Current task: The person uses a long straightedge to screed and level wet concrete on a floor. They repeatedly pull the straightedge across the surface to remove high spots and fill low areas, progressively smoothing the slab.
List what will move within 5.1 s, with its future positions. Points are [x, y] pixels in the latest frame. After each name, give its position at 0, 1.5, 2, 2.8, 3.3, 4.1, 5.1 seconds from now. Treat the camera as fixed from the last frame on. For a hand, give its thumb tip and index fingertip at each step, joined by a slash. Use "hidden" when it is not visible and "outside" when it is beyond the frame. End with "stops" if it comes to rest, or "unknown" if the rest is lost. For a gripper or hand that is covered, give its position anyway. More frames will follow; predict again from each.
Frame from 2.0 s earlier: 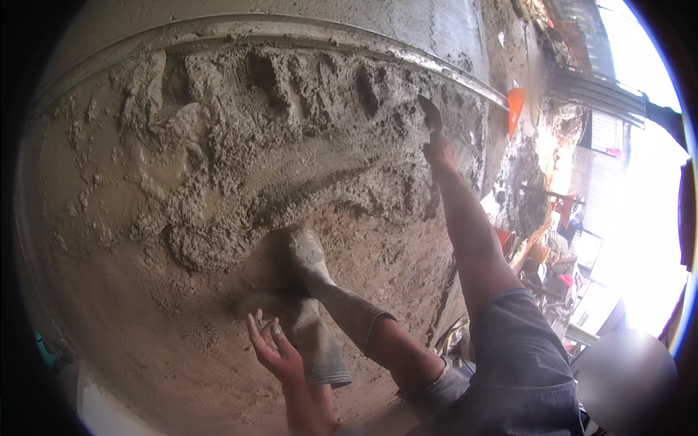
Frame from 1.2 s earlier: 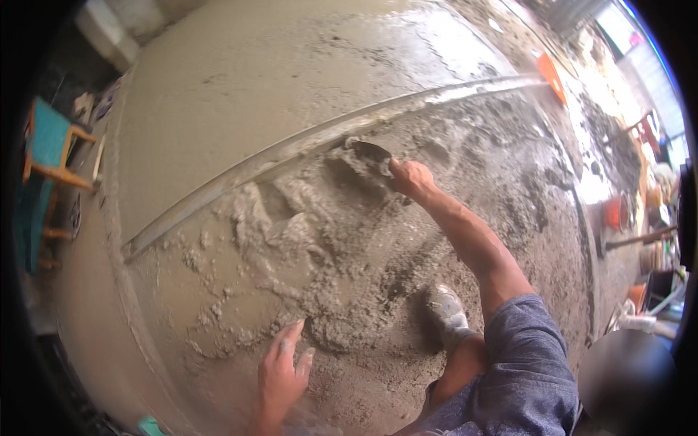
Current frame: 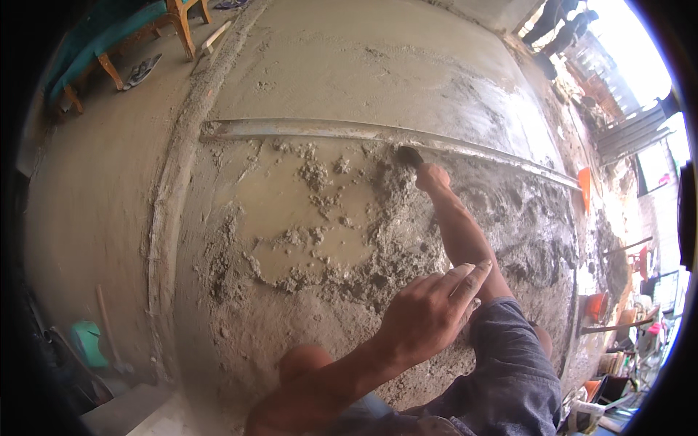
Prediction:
metal trowel with wooden handle: [411, 158] [359, 161] [318, 143] [246, 135] [239, 214] [238, 281] [240, 184]
left hand: [469, 305]/[485, 259] [441, 301]/[440, 241] [162, 271]/[151, 260] [165, 272]/[147, 263] [158, 266]/[143, 261] [153, 278]/[139, 273] [157, 274]/[144, 266]
right hand: [424, 179]/[423, 175] [386, 183]/[385, 178] [345, 160]/[343, 158] [264, 150]/[266, 145] [269, 225]/[266, 218] [262, 279]/[256, 274] [256, 190]/[271, 188]

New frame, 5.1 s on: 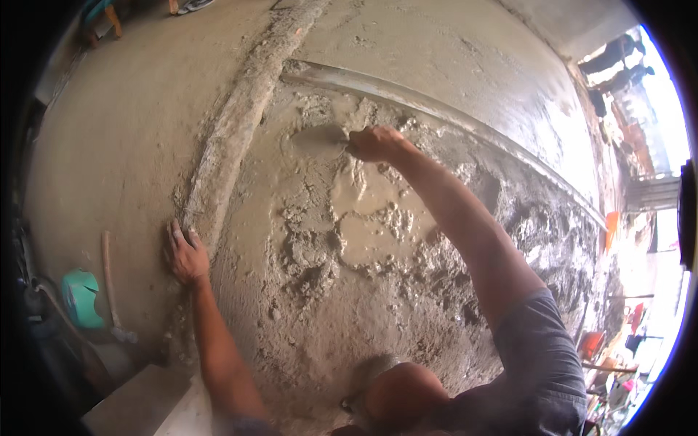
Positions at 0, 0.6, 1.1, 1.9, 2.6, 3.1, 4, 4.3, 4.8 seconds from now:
metal trowel with wooden handle: [327, 138] [314, 243] [489, 164] [447, 121] [420, 217] [396, 169] [458, 207] [461, 194] [499, 177]
left hand: [191, 228]/[174, 217] [192, 223]/[175, 212] [189, 224]/[175, 214] [181, 233]/[167, 222] [183, 231]/[170, 220] [186, 227]/[172, 216] [176, 228]/[163, 218] stops
right hand: [349, 150]/[364, 152] [334, 258]/[335, 252] [498, 186]/[497, 182] [465, 133]/[460, 124] [445, 217]/[440, 214] [424, 182]/[421, 181] [479, 214]/[477, 216] [484, 214]/[482, 216] [513, 202]/[514, 199]

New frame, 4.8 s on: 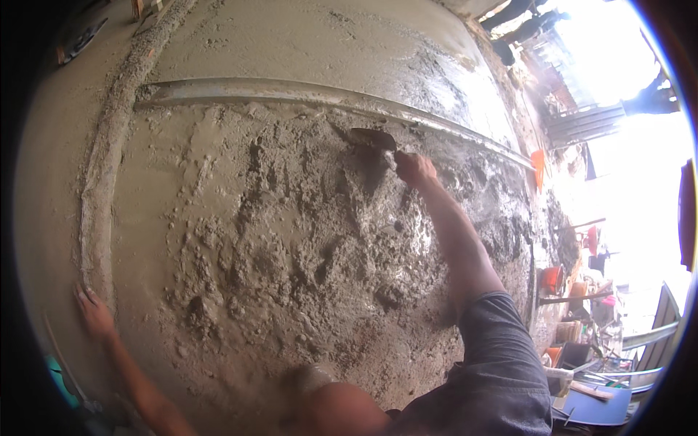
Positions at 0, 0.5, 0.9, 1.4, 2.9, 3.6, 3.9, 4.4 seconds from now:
metal trowel with wooden handle: [377, 142] [386, 185] [393, 182] [470, 168] [451, 245] [452, 247] [519, 234] [460, 229]
left hand: [86, 290]/[74, 284] [84, 292]/[73, 287] [87, 294]/[77, 287] [93, 314]/[84, 302] [100, 324]/[97, 326] [124, 300]/[116, 290] [131, 287]/[115, 266] [283, 153]/[288, 108]
right hand: [400, 164]/[401, 161] [415, 199]/[412, 203] [418, 199]/[416, 202] [470, 193]/[466, 191] [443, 265]/[447, 263] [451, 274]/[450, 271] [522, 250]/[518, 249] [471, 242]/[470, 244]

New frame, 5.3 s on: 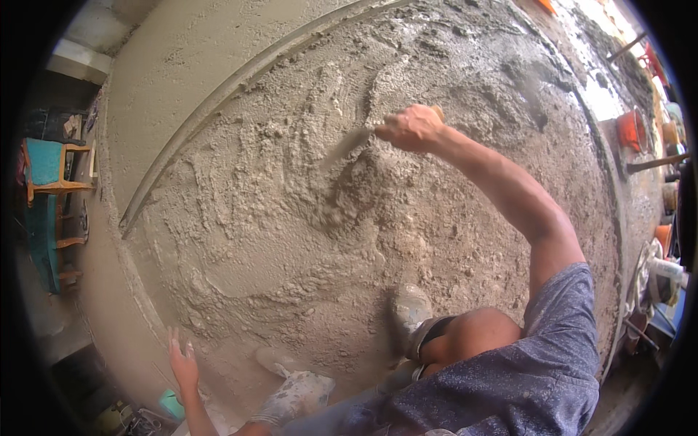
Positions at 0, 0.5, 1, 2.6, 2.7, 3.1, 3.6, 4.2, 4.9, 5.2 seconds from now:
metal trowel with wooden handle: [351, 143] [351, 188] [306, 186] [156, 261] [174, 293] [163, 316] [182, 319] [195, 317] [299, 228] [420, 144]
left hand: [191, 350]/[176, 330] [122, 366]/[106, 345] [134, 237]/[115, 220] [126, 282]/[111, 272] [139, 288]/[126, 277] [121, 285]/[104, 272] [131, 284]/[115, 273] [122, 268]/[106, 255] [130, 250]/[116, 237] [121, 242]/[106, 227]
right hand: [376, 124]/[390, 127] [382, 160]/[377, 153] [319, 220]/[329, 206] [158, 233]/[157, 249] [191, 287]/[177, 283] [117, 287]/[113, 273] [130, 288]/[127, 275] [190, 311]/[189, 297] [310, 261]/[317, 250] [418, 177]/[426, 170]

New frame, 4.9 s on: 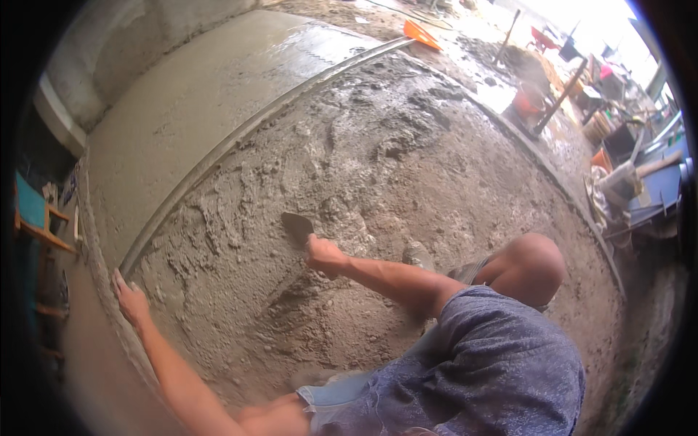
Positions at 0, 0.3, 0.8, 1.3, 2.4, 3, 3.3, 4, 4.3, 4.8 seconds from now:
metal trowel with wooden handle: [299, 229] [372, 152] [411, 106] [435, 132] hidden hidden hidden hidden hidden hidden
long aluminum straightedge: [240, 134] [240, 134] [240, 134] [240, 134] [289, 102] [260, 127] [258, 139] [294, 112] stops
left hand: [129, 286]/[115, 270] [121, 273]/[106, 254] [88, 347]/[69, 339] [141, 228]/[135, 223] [206, 182]/[202, 183] [221, 166]/[217, 171] [226, 178]/[222, 179] [224, 183]/[221, 185] stops
right hand: [313, 254]/[316, 247] [370, 176]/[374, 174] [418, 125]/[418, 126] [455, 166]/[455, 162] [309, 95]/[309, 97] [319, 88]/[318, 93] [329, 88]/[328, 91] [332, 97]/[330, 98] [323, 100]/[325, 102] [327, 101]/[330, 101]

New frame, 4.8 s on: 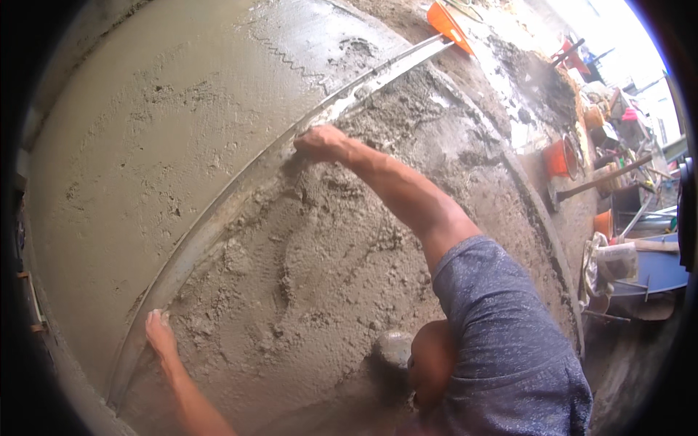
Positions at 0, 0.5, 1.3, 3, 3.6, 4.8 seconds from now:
long aluminum straightedge: [253, 180] [254, 198] [285, 218] [260, 203] [279, 237] [321, 273]
left hand: [163, 315]/[159, 313] [164, 320]/[160, 319] [193, 346]/[189, 343] [172, 321]/[168, 317] [196, 346]/[190, 342] [227, 380]/[225, 376]
right hand: [304, 156]/[310, 155] [311, 168]/[316, 168] [341, 183]/[344, 183] [325, 160]/[322, 161] [345, 194]/[347, 191] [384, 234]/[387, 231]

